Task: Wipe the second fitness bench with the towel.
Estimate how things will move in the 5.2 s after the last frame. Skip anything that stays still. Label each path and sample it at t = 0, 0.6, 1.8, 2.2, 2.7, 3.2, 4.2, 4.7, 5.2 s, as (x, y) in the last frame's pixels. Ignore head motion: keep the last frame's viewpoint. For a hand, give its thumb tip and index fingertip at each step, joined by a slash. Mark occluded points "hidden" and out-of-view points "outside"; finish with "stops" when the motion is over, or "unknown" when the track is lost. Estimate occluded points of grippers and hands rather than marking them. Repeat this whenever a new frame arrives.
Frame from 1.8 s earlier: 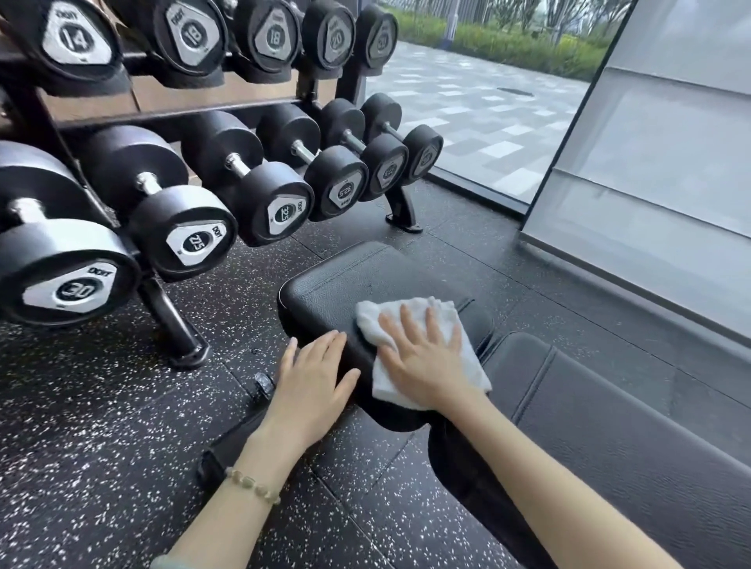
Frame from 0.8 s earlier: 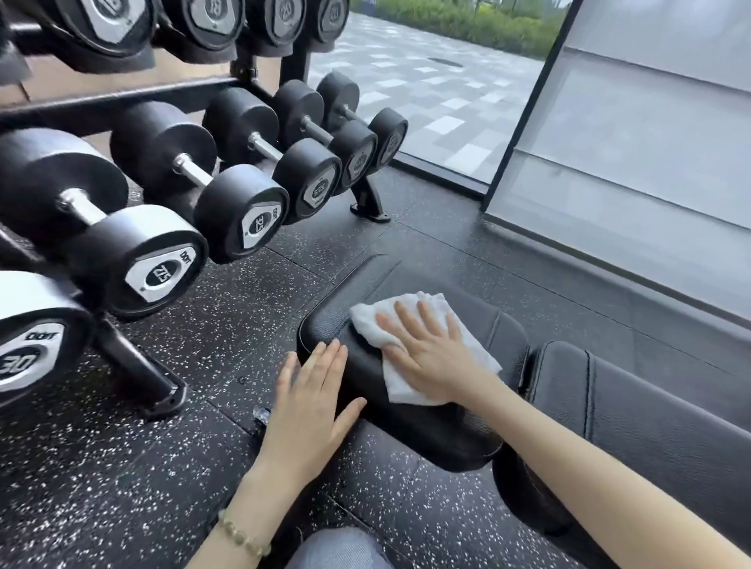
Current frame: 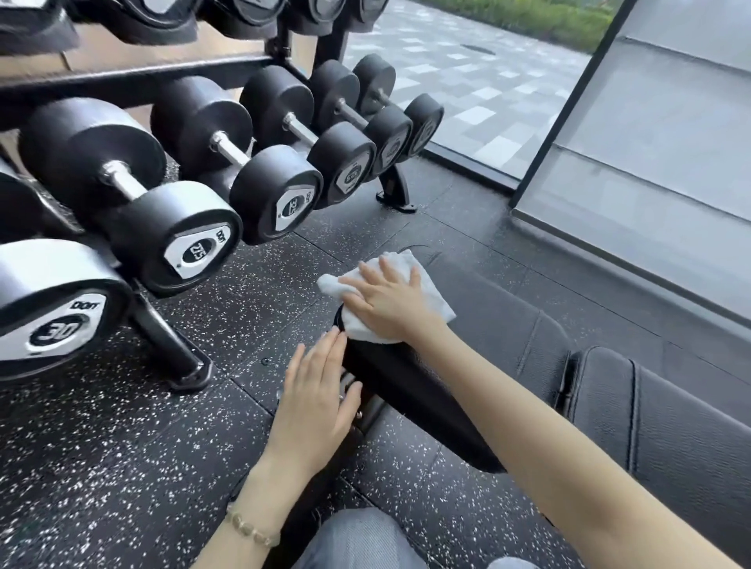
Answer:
white towel: (390, 297) (494, 379) (401, 296) (423, 268) (526, 378) (391, 308) (482, 322) (478, 323) (422, 266)
left hand: (357, 380)/(342, 337) (399, 376)/(372, 336) (401, 382)/(361, 333) (398, 375)/(356, 333) (388, 379)/(357, 331) (351, 378)/(327, 327) (429, 376)/(379, 330) (426, 389)/(372, 344) (411, 353)/(379, 335)
right hand: (345, 289)/(338, 277) (469, 368)/(451, 340) (363, 292)/(355, 281) (394, 255)/(386, 244) (500, 370)/(489, 333) (347, 303)/(343, 284) (453, 318)/(439, 292) (447, 320)/(441, 306) (385, 252)/(389, 264)

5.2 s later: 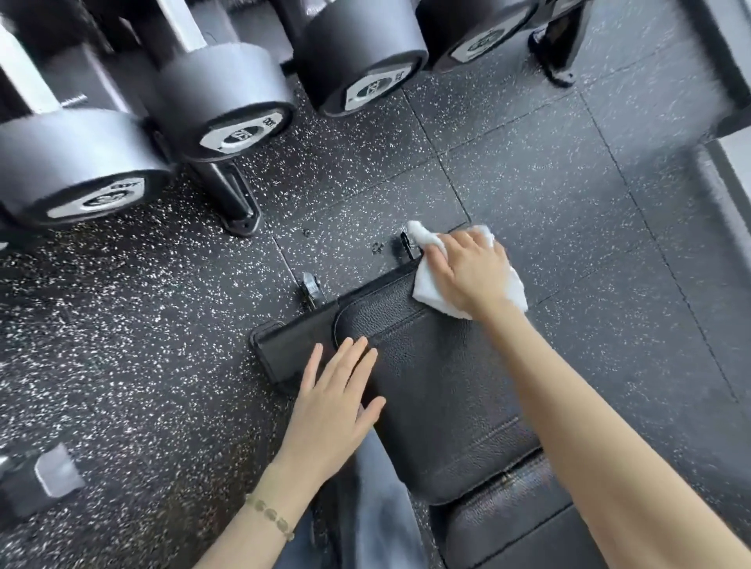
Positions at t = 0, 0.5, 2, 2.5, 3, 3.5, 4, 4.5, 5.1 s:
white towel: (467, 272) (444, 272) (364, 323) (436, 354) (458, 441) (454, 452) (420, 456) (405, 425) (390, 387)
left hand: (380, 395)/(369, 348) (381, 401)/(365, 355) (403, 460)/(384, 410) (362, 443)/(348, 395) (330, 381)/(352, 339) (334, 374)/(357, 337) (320, 378)/(356, 340) (323, 366)/(355, 338) (324, 367)/(350, 339)
right hand: (432, 243)/(438, 241) (402, 251)/(412, 257) (332, 347)/(332, 332) (416, 383)/(400, 344) (431, 424)/(455, 400) (427, 436)/(454, 399) (382, 431)/(408, 410) (363, 394)/(395, 383) (346, 364)/(384, 345)

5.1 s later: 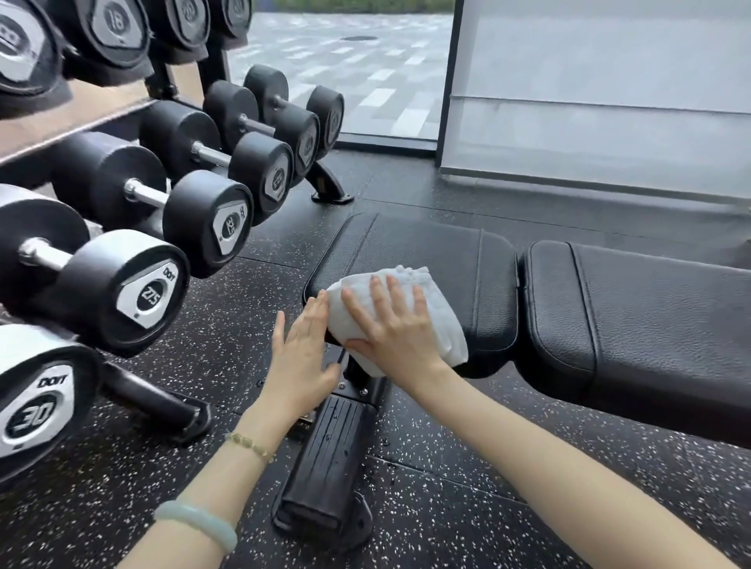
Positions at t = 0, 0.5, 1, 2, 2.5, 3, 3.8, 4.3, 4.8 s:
white towel: (394, 319) (478, 326) (474, 324) (623, 364) (666, 381) (578, 351) (633, 367) outside (732, 394)
left hand: (335, 359)/(324, 291) (382, 378)/(384, 308) (380, 375)/(374, 304) (474, 405)/(473, 339) (490, 402)/(482, 337) (490, 416)/(489, 339) (533, 419)/(539, 350) (546, 428)/(564, 353) (567, 431)/(560, 356)
right hand: (349, 341)/(356, 288) (446, 359)/(448, 310) (438, 346)/(444, 305) (551, 371)/(569, 325) (602, 390)/(615, 344) (519, 375)/(532, 330) (569, 391)/(585, 337) outside (673, 411)/(679, 361)

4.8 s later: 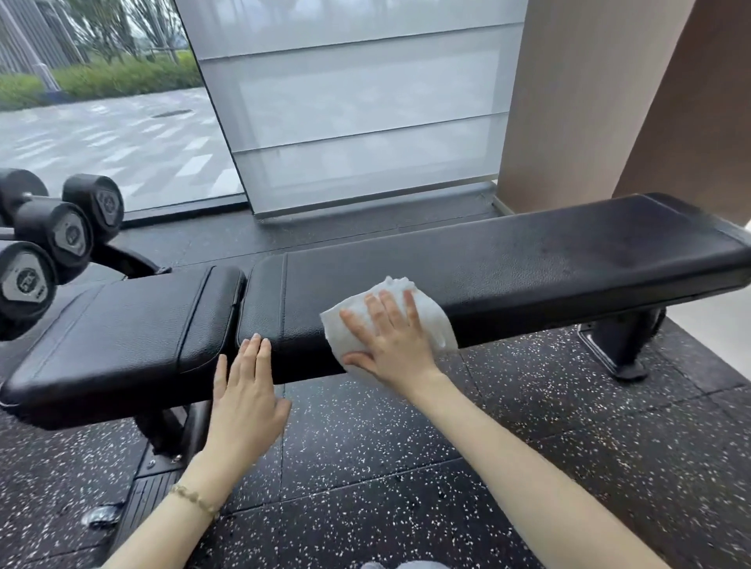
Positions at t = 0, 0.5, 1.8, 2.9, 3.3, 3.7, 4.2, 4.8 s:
white towel: (388, 325) (525, 306) (626, 284) (725, 265) (739, 250) (726, 245) (736, 243) (716, 239)
left hand: (280, 407)/(263, 348) (396, 354)/(401, 311) (566, 253)/(583, 241) (689, 233)/(686, 221) (704, 230)/(674, 208) (713, 228)/(675, 209) (710, 222)/(667, 218) (677, 209)/(644, 205)
right hand: (352, 354)/(358, 316) (505, 296)/(509, 273) (627, 264)/(683, 276) (744, 250)/outside outside (737, 226)/(729, 243) (742, 225)/(728, 244) (719, 226)/(705, 244)

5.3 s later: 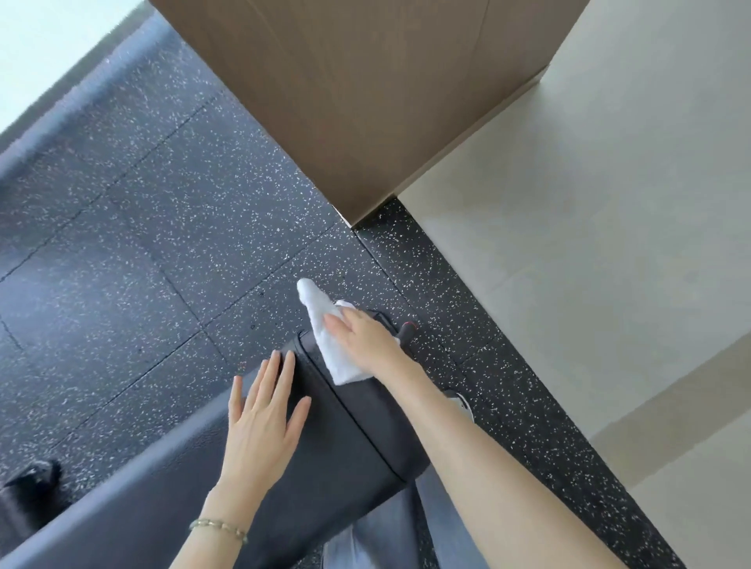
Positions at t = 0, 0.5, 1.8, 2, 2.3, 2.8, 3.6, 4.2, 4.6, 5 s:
white towel: (336, 336) (338, 333) (268, 361) (185, 431) (249, 377) (187, 426) (191, 429) (105, 492) (147, 456) (39, 546)
left hand: (306, 394)/(287, 357) (313, 391)/(291, 356) (163, 480)/(161, 459) (132, 484)/(142, 474) (118, 494)/(132, 481) (119, 499)/(131, 491) (99, 522)/(119, 506) outside outside outside
right hand: (326, 312)/(331, 310) (319, 313)/(327, 312) (231, 359)/(262, 363) (147, 438)/(176, 427) (223, 376)/(236, 373) (151, 432)/(174, 424) (156, 430)/(187, 432) (68, 496)/(106, 491) (121, 452)/(154, 453) (1, 552)/(39, 534)

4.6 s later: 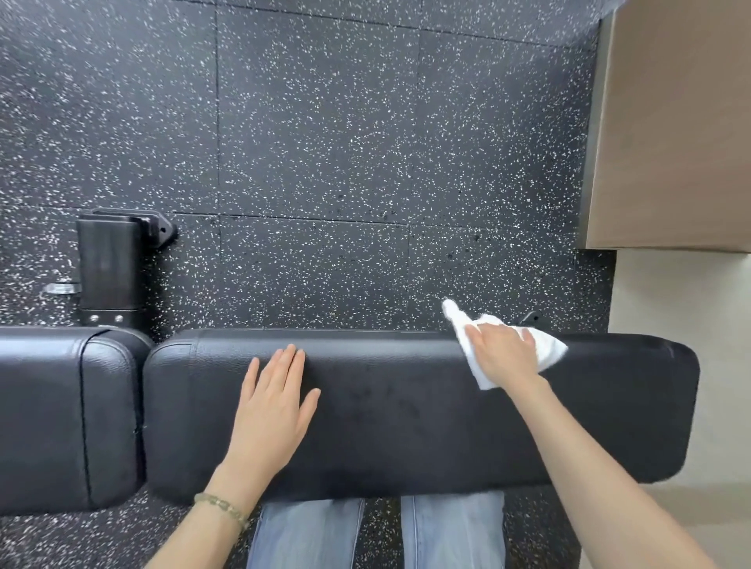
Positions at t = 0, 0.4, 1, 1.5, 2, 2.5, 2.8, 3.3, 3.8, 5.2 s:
white towel: (502, 344) (350, 345) (394, 341) (464, 343) (213, 343) (263, 341) (187, 351) (178, 350) (112, 342) (7, 339)
left hand: (311, 378)/(289, 367) (298, 386)/(277, 366) (303, 390)/(281, 366) (247, 394)/(231, 366) (168, 417)/(165, 379) (153, 416)/(154, 376) (82, 406)/(81, 370) (61, 399)/(59, 365) (13, 404)/(2, 369) outside
right hand: (481, 324)/(474, 337) (325, 330)/(328, 329) (368, 330)/(366, 333) (444, 327)/(442, 337) (176, 328)/(197, 333) (237, 322)/(250, 339) (145, 348)/(172, 345) (139, 346)/(167, 349) (72, 320)/(87, 327) outside

